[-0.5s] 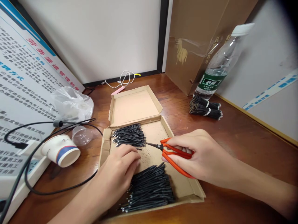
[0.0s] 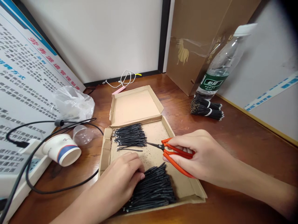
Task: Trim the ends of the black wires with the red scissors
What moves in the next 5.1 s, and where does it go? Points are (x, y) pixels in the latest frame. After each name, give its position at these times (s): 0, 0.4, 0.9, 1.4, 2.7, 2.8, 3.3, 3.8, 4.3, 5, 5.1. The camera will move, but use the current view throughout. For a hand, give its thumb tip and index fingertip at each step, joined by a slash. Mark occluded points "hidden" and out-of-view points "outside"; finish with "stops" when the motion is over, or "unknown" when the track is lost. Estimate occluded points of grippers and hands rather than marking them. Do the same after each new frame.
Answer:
red scissors: (171, 151) (170, 151) (171, 151) (171, 151) (170, 159) (169, 160) (169, 164) stops
left hand: (141, 172)/(142, 179) (140, 170)/(142, 173) (140, 170)/(143, 176) (139, 170)/(143, 176) (139, 161)/(142, 168) (139, 161)/(142, 169) (140, 164)/(142, 172) stops
right hand: (168, 151)/(167, 155) (168, 151)/(165, 153) (169, 151)/(167, 154) (168, 151)/(166, 153) (165, 159)/(174, 167) (165, 160)/(174, 168) (165, 165)/(175, 173) (165, 165)/(181, 174) (164, 165)/(183, 177) (165, 164)/(182, 177) (166, 163)/(185, 178)

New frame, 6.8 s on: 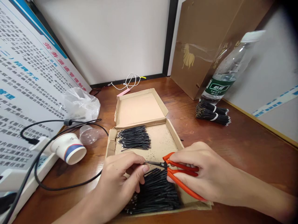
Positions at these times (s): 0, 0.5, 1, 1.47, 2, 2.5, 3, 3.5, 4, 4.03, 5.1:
right hand: (169, 169)/(186, 179) (169, 169)/(181, 178) (173, 169)/(184, 181) (172, 169)/(183, 179) (172, 167)/(183, 178) (172, 169)/(182, 180) (171, 168)/(181, 178) (172, 167)/(183, 179) (171, 167)/(185, 180) (171, 167)/(184, 180) (171, 169)/(179, 179)

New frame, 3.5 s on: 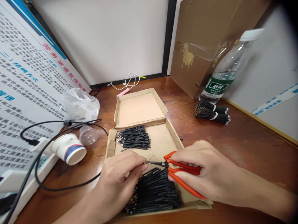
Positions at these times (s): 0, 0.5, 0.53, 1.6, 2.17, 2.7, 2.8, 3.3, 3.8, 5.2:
red scissors: (175, 167) (174, 168) (174, 168) (174, 168) (174, 167) (174, 166) (174, 166) (174, 167) (174, 166) (174, 161)
short black wire: (145, 162) (144, 163) (144, 163) (145, 162) (146, 160) (145, 161) (145, 161) (145, 161) (145, 161) (141, 156)
left hand: (144, 164)/(147, 172) (143, 164)/(148, 169) (143, 164)/(149, 169) (143, 164)/(150, 169) (143, 164)/(151, 169) (143, 164)/(152, 169) (143, 164)/(152, 168) (141, 165)/(152, 163) (141, 163)/(151, 167) (139, 159)/(145, 162)
right hand: (171, 166)/(183, 178) (171, 167)/(185, 179) (171, 166)/(184, 179) (171, 169)/(179, 178) (172, 167)/(178, 176) (172, 166)/(180, 177) (171, 167)/(179, 177) (172, 166)/(180, 177) (170, 166)/(178, 176) (170, 162)/(175, 167)

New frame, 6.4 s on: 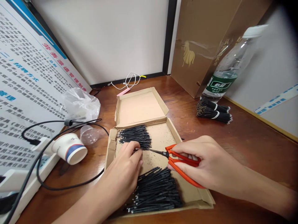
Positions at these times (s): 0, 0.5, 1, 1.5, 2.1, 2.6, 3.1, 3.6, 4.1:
red scissors: (175, 158) (175, 158) (175, 158) (176, 161) (175, 163) (175, 165) stops
left hand: (140, 159)/(145, 162) (143, 162)/(146, 167) (146, 174)/(148, 180) (150, 160)/(148, 162) (147, 160)/(150, 167) (148, 160)/(150, 170) (149, 160)/(151, 171) (148, 160)/(152, 173) (149, 161)/(150, 177)
right hand: (172, 159)/(174, 163) (171, 158)/(176, 165) (171, 159)/(180, 167) (171, 162)/(177, 169) (172, 164)/(180, 174) (172, 165)/(184, 176) stops

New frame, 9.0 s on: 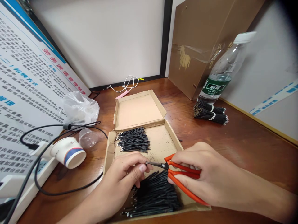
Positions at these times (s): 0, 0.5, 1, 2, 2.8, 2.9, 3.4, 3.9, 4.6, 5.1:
red scissors: (174, 169) (175, 169) (175, 169) (175, 160) (176, 160) (176, 160) (175, 162) (175, 166) (174, 171) (173, 172)
short black wire: (145, 164) (146, 163) (146, 163) (140, 165) (139, 155) stops
short black wire: hidden hidden hidden (135, 178) (137, 177) (137, 177) (139, 176) (141, 163) (138, 165) (138, 165)
left hand: (147, 163)/(151, 176) (147, 163)/(151, 176) (148, 163)/(151, 176) (136, 157)/(137, 163) (141, 163)/(147, 167) (140, 162)/(145, 168) (134, 172)/(134, 181) (141, 164)/(144, 168) (146, 167)/(143, 170) (147, 168)/(142, 172)
right hand: (174, 171)/(183, 182) (175, 172)/(181, 180) (174, 170)/(181, 179) (171, 161)/(175, 167) (171, 161)/(174, 166) (171, 161)/(173, 165) (171, 162)/(174, 167) (171, 168)/(175, 173) (171, 173)/(184, 181) (170, 174)/(181, 183)

